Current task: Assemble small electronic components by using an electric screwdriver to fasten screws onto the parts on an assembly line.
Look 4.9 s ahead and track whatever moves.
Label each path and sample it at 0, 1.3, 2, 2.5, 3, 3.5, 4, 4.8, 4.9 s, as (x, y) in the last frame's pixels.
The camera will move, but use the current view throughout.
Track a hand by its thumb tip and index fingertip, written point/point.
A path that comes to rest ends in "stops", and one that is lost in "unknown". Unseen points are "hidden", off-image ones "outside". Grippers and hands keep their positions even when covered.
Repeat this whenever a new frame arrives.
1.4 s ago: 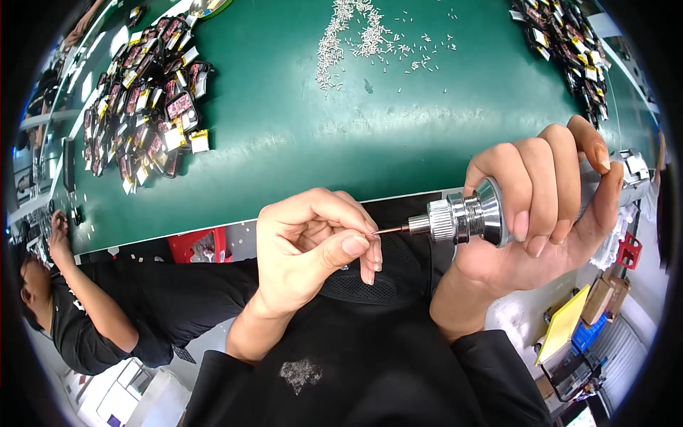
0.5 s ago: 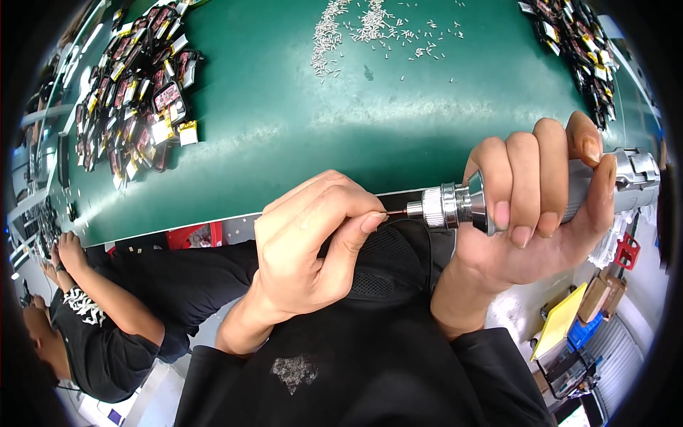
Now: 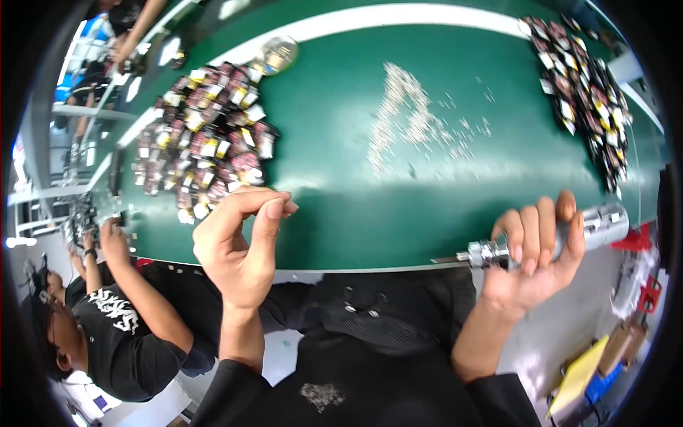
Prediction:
silver electric screwdriver: (544, 240) (550, 229) (497, 277) (479, 283) (522, 288) (506, 246) (482, 246) (575, 247) (562, 238)
black casing with red circuit board: hidden (309, 105) (397, 237) (416, 251) (419, 259) (420, 260) (421, 258) (202, 172) hidden
tiny silver screw: (432, 260) (448, 255) (370, 317) (386, 297) (402, 275) (418, 252) hidden hidden hidden
left hand: (275, 197)/(283, 196) (284, 127)/(314, 93) (378, 242)/(395, 223) (394, 266)/(405, 242) (388, 275)/(406, 249) (386, 272)/(404, 250) (386, 282)/(407, 251) (211, 192)/(197, 161) (177, 177)/(164, 152)
right hand: (581, 212)/(571, 210) (570, 207)/(561, 208) (506, 261)/(492, 263) (442, 276)/(438, 273) (555, 285)/(530, 279) (578, 224)/(530, 224) (531, 226)/(488, 231) (586, 237)/(573, 227) (579, 224)/(566, 221)

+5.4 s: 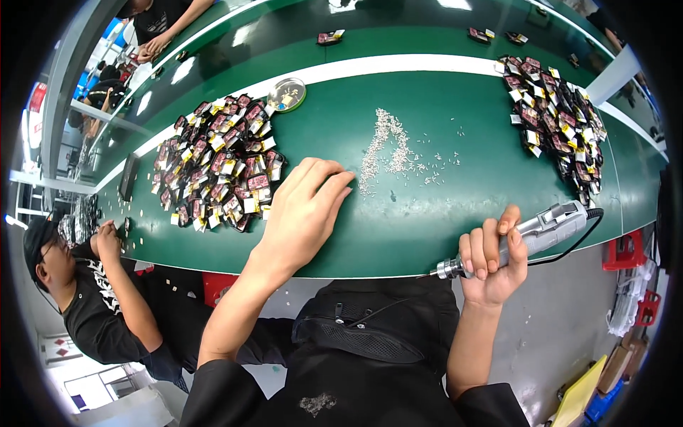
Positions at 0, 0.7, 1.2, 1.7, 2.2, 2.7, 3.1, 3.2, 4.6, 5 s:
silver electric screwdriver: (514, 243) (510, 235) (517, 232) (515, 236) (539, 257) (520, 253) (523, 256) (525, 256) (517, 244) (499, 255)
black casing with red circuit board: (328, 38) (328, 38) (328, 38) (328, 38) (328, 38) (328, 38) (328, 38) (328, 38) (338, 151) (353, 237)
tiny silver screw: hidden hidden hidden hidden hidden (408, 266) (415, 272) (417, 272) (419, 275) (404, 287)
left hand: (338, 192)/(345, 174) (347, 164)/(352, 159) (350, 170)/(348, 169) (355, 194)/(352, 194) (402, 253)/(409, 252) (395, 262)/(403, 262) (404, 269)/(407, 267) (407, 271)/(409, 267) (330, 157)/(342, 117) (339, 257)/(356, 223)
right hand: (516, 228)/(506, 228) (491, 231)/(483, 230) (497, 221)/(490, 223) (497, 224)/(491, 224) (556, 232)/(545, 234) (548, 228)/(534, 229) (549, 232)/(535, 233) (550, 233)/(537, 233) (524, 229)/(514, 233) (518, 234)/(507, 238)

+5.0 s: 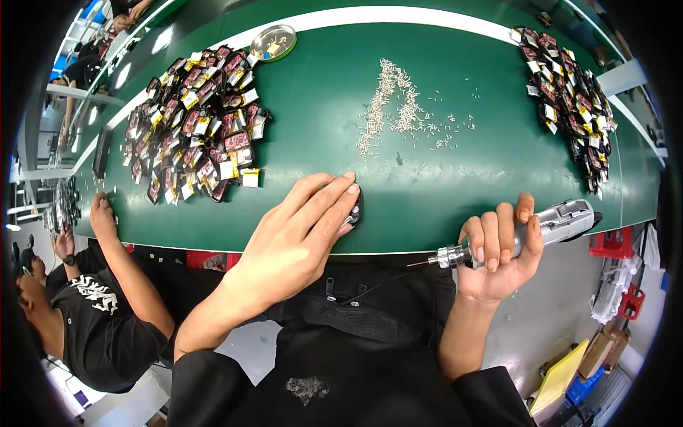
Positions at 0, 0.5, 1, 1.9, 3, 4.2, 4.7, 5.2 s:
silver electric screwdriver: (515, 237) (457, 259) (442, 267) (510, 258) (471, 220) (535, 221) (535, 230) (534, 266)
black casing with red circuit board: (352, 208) (364, 204) (386, 225) (403, 242) (407, 234) hidden hidden hidden
tiny silver screw: (409, 266) (343, 303) (367, 290) (409, 265) hidden hidden hidden hidden
left hand: (332, 229)/(354, 190) (343, 218)/(361, 190) (362, 237)/(376, 213) (367, 265)/(387, 233) (378, 259)/(390, 230) (347, 120)/(351, 111) (349, 188)/(361, 181) (391, 259)/(402, 266)
right hand: (536, 216)/(525, 218) (448, 252)/(440, 253) (414, 262)/(411, 258) (576, 240)/(551, 236) (492, 209)/(472, 204) (539, 207)/(529, 207) (547, 211)/(537, 212) (596, 249)/(576, 242)

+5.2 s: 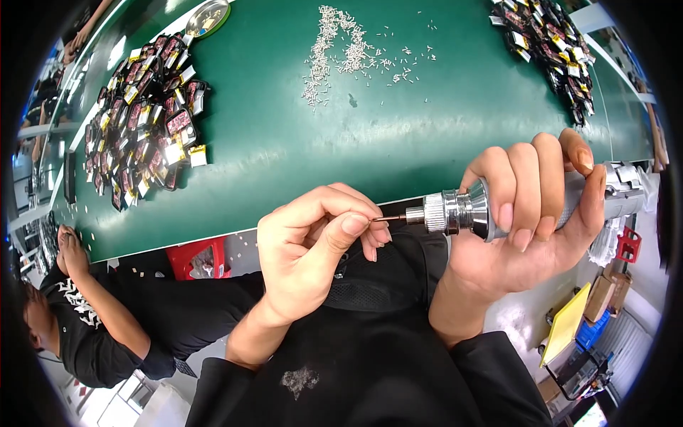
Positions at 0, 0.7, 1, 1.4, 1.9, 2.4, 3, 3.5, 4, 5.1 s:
silver electric screwdriver: (539, 201) (538, 204) (533, 208) (540, 185) (518, 151) (518, 154) (454, 204) (422, 206) (470, 157) (416, 105)
black casing with red circuit board: hidden hidden hidden hidden (178, 1) (193, 8) (318, 171) (338, 184) (340, 190) (340, 181)
tiny silver screw: (372, 220) (387, 211) (391, 213) (390, 204) (389, 191) (396, 201) (318, 270) (328, 228) (341, 180) hidden
left hand: (360, 215)/(376, 222) (373, 201)/(388, 220) (381, 211)/(387, 215) (355, 197)/(361, 172) (176, 2)/(166, 0) (192, 14)/outside (309, 186)/(317, 155) (323, 217)/(329, 180) (324, 233)/(329, 187) (326, 220)/(335, 181)
right hand: (610, 173)/(587, 164) (603, 181)/(582, 169) (599, 187)/(577, 176) (595, 157)/(579, 149) (527, 124)/(516, 125) (523, 132)/(511, 137) (463, 185)/(443, 191) (387, 204)/(373, 206) (575, 120)/(494, 99) (389, 111)/(377, 117)

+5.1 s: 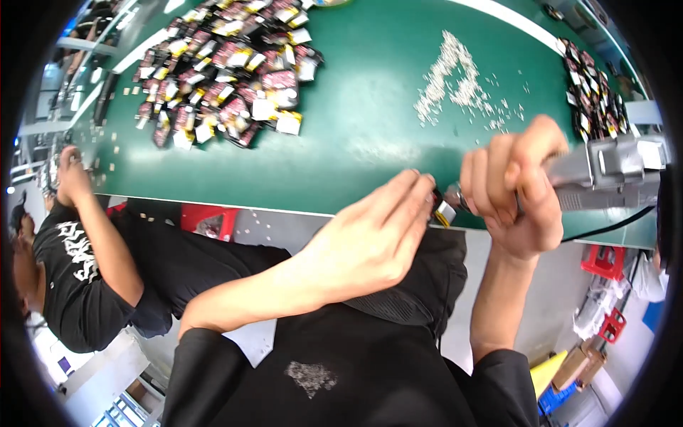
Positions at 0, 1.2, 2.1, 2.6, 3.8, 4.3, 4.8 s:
silver electric screwdriver: (555, 179) (572, 227) (572, 248) (573, 246) (553, 217) (554, 230) (515, 244)
black casing with red circuit board: outside outside hidden hidden outside (390, 185) (399, 186)
tiny silver screw: hidden hidden (454, 233) (463, 229) (448, 225) (441, 242) (398, 271)
left hand: (400, 229)/(423, 197) (408, 98)/(420, 88) (451, 222)/(453, 236) (462, 226)/(450, 230) outside (363, 206)/(410, 168) (382, 203)/(406, 172)
right hand: (542, 177)/(521, 172) (583, 212)/(574, 212) (618, 238)/(607, 228) (618, 242)/(607, 232) (556, 200)/(545, 201) (561, 207)/(551, 210) (521, 222)/(509, 223)

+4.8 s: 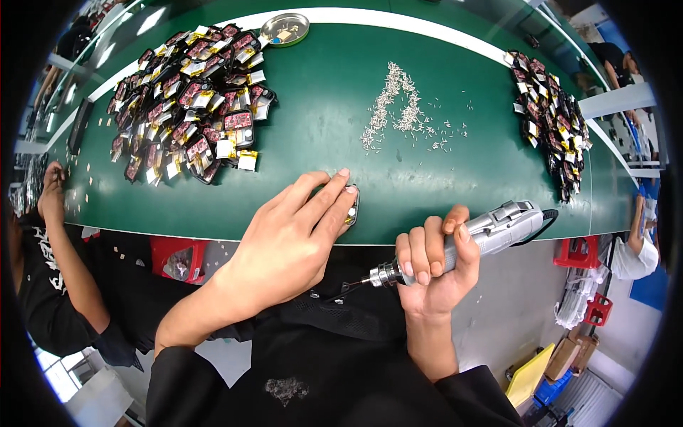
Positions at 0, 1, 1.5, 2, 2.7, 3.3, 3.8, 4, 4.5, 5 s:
silver electric screwdriver: (461, 247) (482, 244) (476, 195) (468, 192) (505, 208) (511, 220) (514, 226) (514, 223) (522, 247) (522, 252)
black casing with red circuit board: (348, 207) (376, 230) (376, 229) (379, 234) (359, 236) hidden hidden hidden hidden hidden
tiny silver screw: (350, 284) (367, 238) (376, 211) hidden hidden hidden hidden hidden hidden hidden
left hand: (331, 223)/(350, 193) (342, 254)/(364, 219) (342, 251)/(360, 218) (343, 253)/(361, 221) (332, 253)/(347, 217) (335, 134)/(350, 110) (351, 108)/(357, 105) (354, 176)/(359, 175) (396, 247)/(404, 252) (404, 252)/(401, 256)
right hand: (465, 225)/(452, 229) (501, 238)/(483, 224) (529, 165)/(489, 167) (515, 158)/(472, 163) (503, 219)/(489, 203) (522, 206)/(509, 208) (520, 216)/(512, 218) (526, 209)/(517, 210) (571, 232)/(558, 227) (571, 240)/(557, 234)

